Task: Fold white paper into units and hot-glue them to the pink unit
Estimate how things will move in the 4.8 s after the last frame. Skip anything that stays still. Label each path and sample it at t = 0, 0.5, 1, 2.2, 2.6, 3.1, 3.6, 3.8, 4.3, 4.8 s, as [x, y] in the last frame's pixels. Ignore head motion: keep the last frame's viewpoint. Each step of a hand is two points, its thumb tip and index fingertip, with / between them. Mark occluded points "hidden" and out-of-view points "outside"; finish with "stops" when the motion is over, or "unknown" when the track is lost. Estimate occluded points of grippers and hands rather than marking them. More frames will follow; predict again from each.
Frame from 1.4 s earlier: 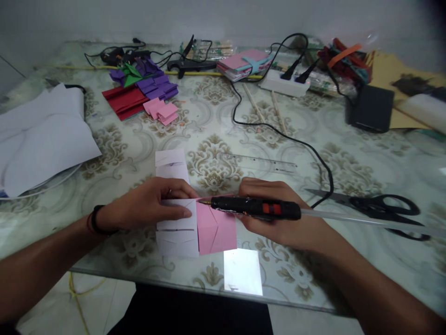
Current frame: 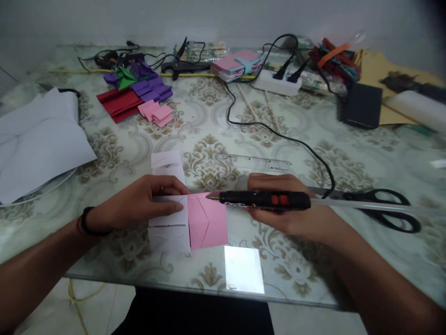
black hot glue gun: [268, 200] [270, 194] [273, 189] [248, 209] [248, 210] [249, 213] [248, 219] [247, 222] [245, 231] [241, 235]
joined pink and white folded paper units: [189, 222] [186, 219] [185, 216] [189, 223] [189, 223] [188, 220] [186, 216] stops
left hand: [185, 208]/[189, 201] [184, 200]/[185, 196] [183, 198]/[183, 194] [186, 201]/[189, 198] [187, 202]/[189, 198] [186, 199]/[187, 196] [183, 196]/[184, 193] stops
right hand: [247, 204]/[268, 211] [253, 200]/[272, 206] [253, 197]/[271, 201] [230, 208]/[243, 218] [230, 209]/[248, 218] [233, 213]/[252, 222] [232, 219]/[239, 226] [231, 222]/[227, 227] [229, 235]/[236, 240] [227, 240]/[245, 244]

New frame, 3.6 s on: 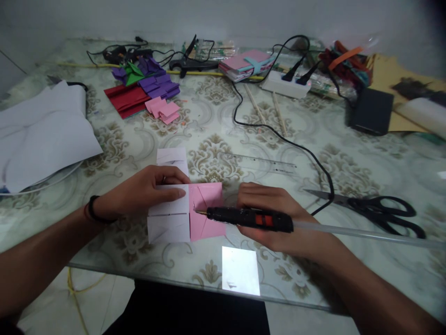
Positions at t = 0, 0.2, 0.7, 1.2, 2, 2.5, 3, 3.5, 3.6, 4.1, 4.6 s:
black hot glue gun: [252, 219] [251, 221] [248, 230] [245, 233] [251, 232] [258, 229] [265, 224] [263, 224] [265, 223] [266, 223] [269, 219]
right hand: [236, 217]/[243, 225] [235, 221]/[230, 225] [233, 233]/[240, 238] [230, 238]/[248, 243] [241, 238]/[261, 239] [250, 235]/[266, 239] [255, 233]/[270, 235] [251, 236]/[264, 237] [254, 235]/[266, 236] [257, 236]/[269, 236] [260, 227]/[272, 231]

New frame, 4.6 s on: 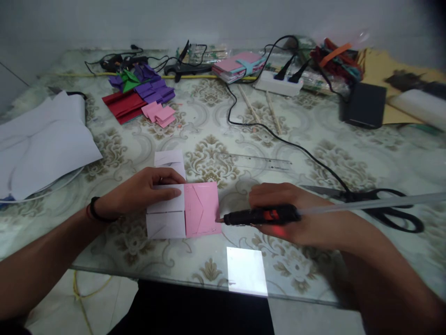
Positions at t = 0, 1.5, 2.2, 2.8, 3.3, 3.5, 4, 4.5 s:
black hot glue gun: [264, 216] [273, 199] [253, 211] [249, 219] [249, 230] [254, 231] [263, 221] [267, 214]
joined pink and white folded paper units: [185, 211] [185, 217] stops
left hand: [183, 192]/[183, 189] [183, 198]/[187, 195] stops
right hand: [256, 224]/[267, 227] [257, 200]/[282, 210] [236, 210]/[254, 219] [231, 221]/[234, 225] [234, 234]/[241, 240] [241, 237]/[257, 241] [257, 226]/[270, 232] [255, 218]/[266, 224]

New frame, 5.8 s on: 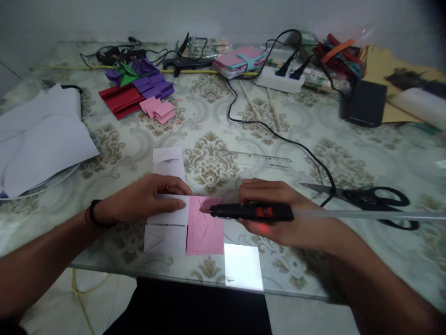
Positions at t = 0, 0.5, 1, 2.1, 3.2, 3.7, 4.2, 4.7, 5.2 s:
black hot glue gun: [254, 212] [256, 211] [264, 208] [257, 216] [259, 216] [267, 205] [266, 208] [279, 161] [279, 156]
left hand: [186, 205]/[192, 200] [186, 205]/[191, 200] [185, 201]/[189, 197] [184, 201]/[190, 197] [185, 201]/[190, 198] [183, 201]/[189, 197] [183, 201]/[190, 195] [167, 169]/[167, 151] [165, 166]/[164, 154]
right hand: [239, 218]/[249, 221] [242, 214]/[253, 220] [251, 215]/[260, 217] [240, 223]/[241, 225] [246, 220]/[243, 224] [247, 212]/[259, 217] [251, 217]/[260, 219] [279, 171]/[283, 168] [289, 163]/[286, 148]

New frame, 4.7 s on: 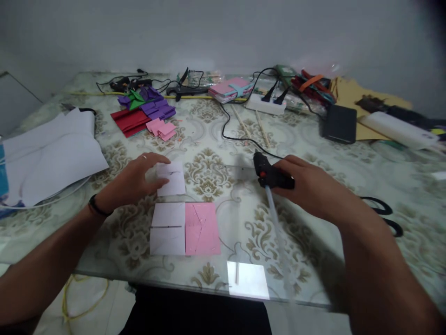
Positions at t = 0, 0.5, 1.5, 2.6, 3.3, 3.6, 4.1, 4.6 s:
white folded paper unit: [171, 179] [170, 180] [210, 224] [200, 239] [200, 229] stops
left hand: [170, 180]/[170, 165] [169, 178]/[168, 168] [203, 207]/[208, 188] [178, 254]/[190, 206] [176, 243]/[187, 217] [176, 243]/[190, 223] [176, 245]/[192, 227] [178, 246]/[193, 227]
right hand: [269, 183]/[272, 181] [277, 176]/[274, 163] [214, 235]/[206, 221] [206, 224]/[205, 232] [207, 217]/[201, 222] [207, 219]/[200, 223] [202, 225]/[197, 216] [199, 249]/[190, 224]

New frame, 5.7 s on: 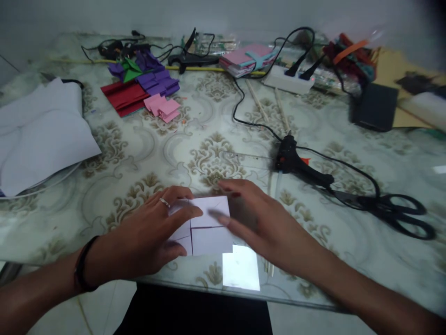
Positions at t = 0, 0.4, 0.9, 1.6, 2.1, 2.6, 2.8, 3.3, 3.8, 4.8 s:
joined pink and white folded paper units: [187, 229] [201, 235] [202, 244] [213, 245] [213, 252] [211, 242] [220, 247] [224, 254] [222, 256] [231, 278]
white folded paper unit: [210, 226] [223, 223] [227, 225] [220, 210] [212, 222] [206, 210] [207, 213] [207, 219] [206, 220] [212, 240]
left hand: [178, 239]/[199, 217] [206, 234]/[201, 214] [213, 207]/[193, 223] [214, 209]/[207, 212] [216, 207]/[200, 221] [207, 195]/[191, 211] [207, 197]/[194, 204] [209, 208]/[196, 213] [210, 212]/[196, 219] [218, 221]/[187, 231]
right hand: [217, 219]/[213, 190] [231, 207]/[244, 224] [230, 201]/[231, 212] [232, 202]/[244, 213] [227, 207]/[241, 227] [228, 201]/[245, 228] [226, 200]/[241, 223] [217, 211]/[239, 225] [218, 213]/[239, 230] [217, 217]/[227, 235]

